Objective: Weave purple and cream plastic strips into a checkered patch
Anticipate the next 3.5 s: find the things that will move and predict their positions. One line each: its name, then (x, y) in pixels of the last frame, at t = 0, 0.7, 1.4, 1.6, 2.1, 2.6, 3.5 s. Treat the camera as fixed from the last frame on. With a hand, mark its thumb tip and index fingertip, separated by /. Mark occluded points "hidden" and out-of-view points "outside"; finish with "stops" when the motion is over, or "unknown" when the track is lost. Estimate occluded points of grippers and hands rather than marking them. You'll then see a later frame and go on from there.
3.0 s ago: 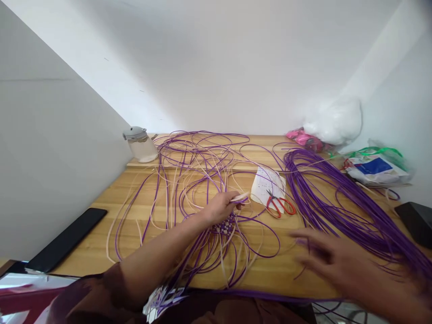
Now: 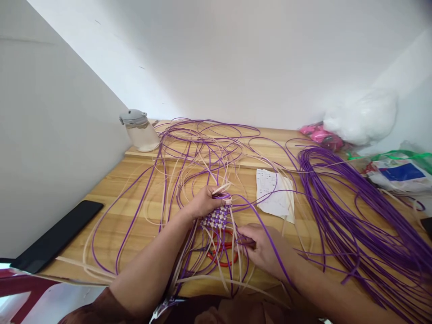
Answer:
purple and cream woven patch with trailing strips: (215, 218) (214, 218) (214, 225) (216, 227) (220, 233) stops
red-handled scissors: (223, 248) (249, 252) (271, 183) (269, 184) (265, 182) (267, 184) (280, 186)
left hand: (232, 203)/(229, 203) (231, 205)/(228, 205) (231, 214)/(227, 212) (234, 215)/(230, 213) (238, 221)/(234, 219) (237, 219)/(234, 216) (238, 225)/(239, 218)
right hand: (242, 244)/(243, 246) (254, 257)/(259, 259) (271, 187)/(276, 194) (268, 188)/(275, 192) (266, 186)/(271, 194) (267, 188)/(271, 196) (284, 208)/(295, 204)

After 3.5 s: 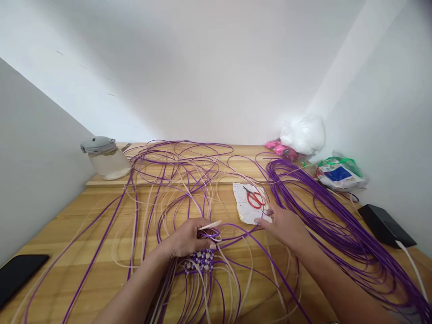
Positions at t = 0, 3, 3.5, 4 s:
purple and cream woven patch with trailing strips: (200, 259) (194, 252) (194, 251) (190, 249)
left hand: (216, 248)/(217, 239) (215, 228)/(212, 230) (210, 227)/(209, 228) (207, 226)/(205, 227)
right hand: (258, 220)/(267, 214) (266, 181)/(267, 178) (232, 196)/(237, 202) (275, 171)/(286, 183)

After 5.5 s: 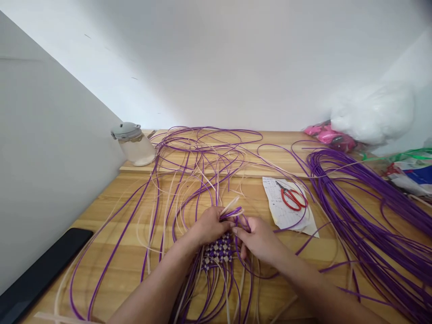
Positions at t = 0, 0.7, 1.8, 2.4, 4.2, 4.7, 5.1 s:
right hand: (233, 228)/(235, 233) (253, 220)/(245, 208) (242, 229)/(237, 227) (240, 232)/(234, 228) (233, 222)/(232, 226) unknown

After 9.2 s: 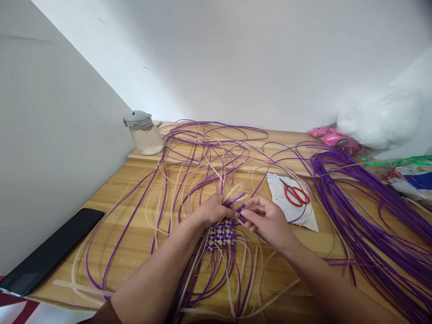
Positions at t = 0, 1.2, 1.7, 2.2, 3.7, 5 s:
left hand: (241, 217)/(240, 215) (236, 216)/(237, 214) (235, 213)/(235, 211) (237, 216)/(237, 214) (243, 210)/(236, 215) (237, 207)/(232, 211)

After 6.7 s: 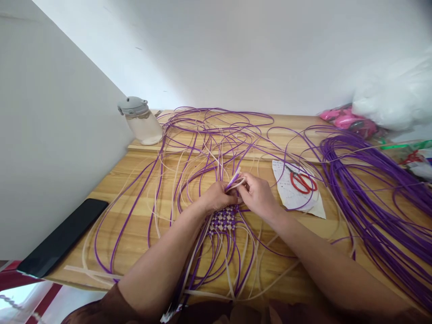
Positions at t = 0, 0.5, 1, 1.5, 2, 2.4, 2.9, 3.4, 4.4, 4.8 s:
right hand: (239, 184)/(234, 180) (239, 195)/(244, 196) (241, 212)/(243, 215) (244, 209)/(238, 204) (242, 207)/(243, 205) (243, 207)/(242, 205) (225, 223)/(222, 226) (235, 221)/(230, 214) (227, 229)/(222, 233) (226, 228)/(224, 234)

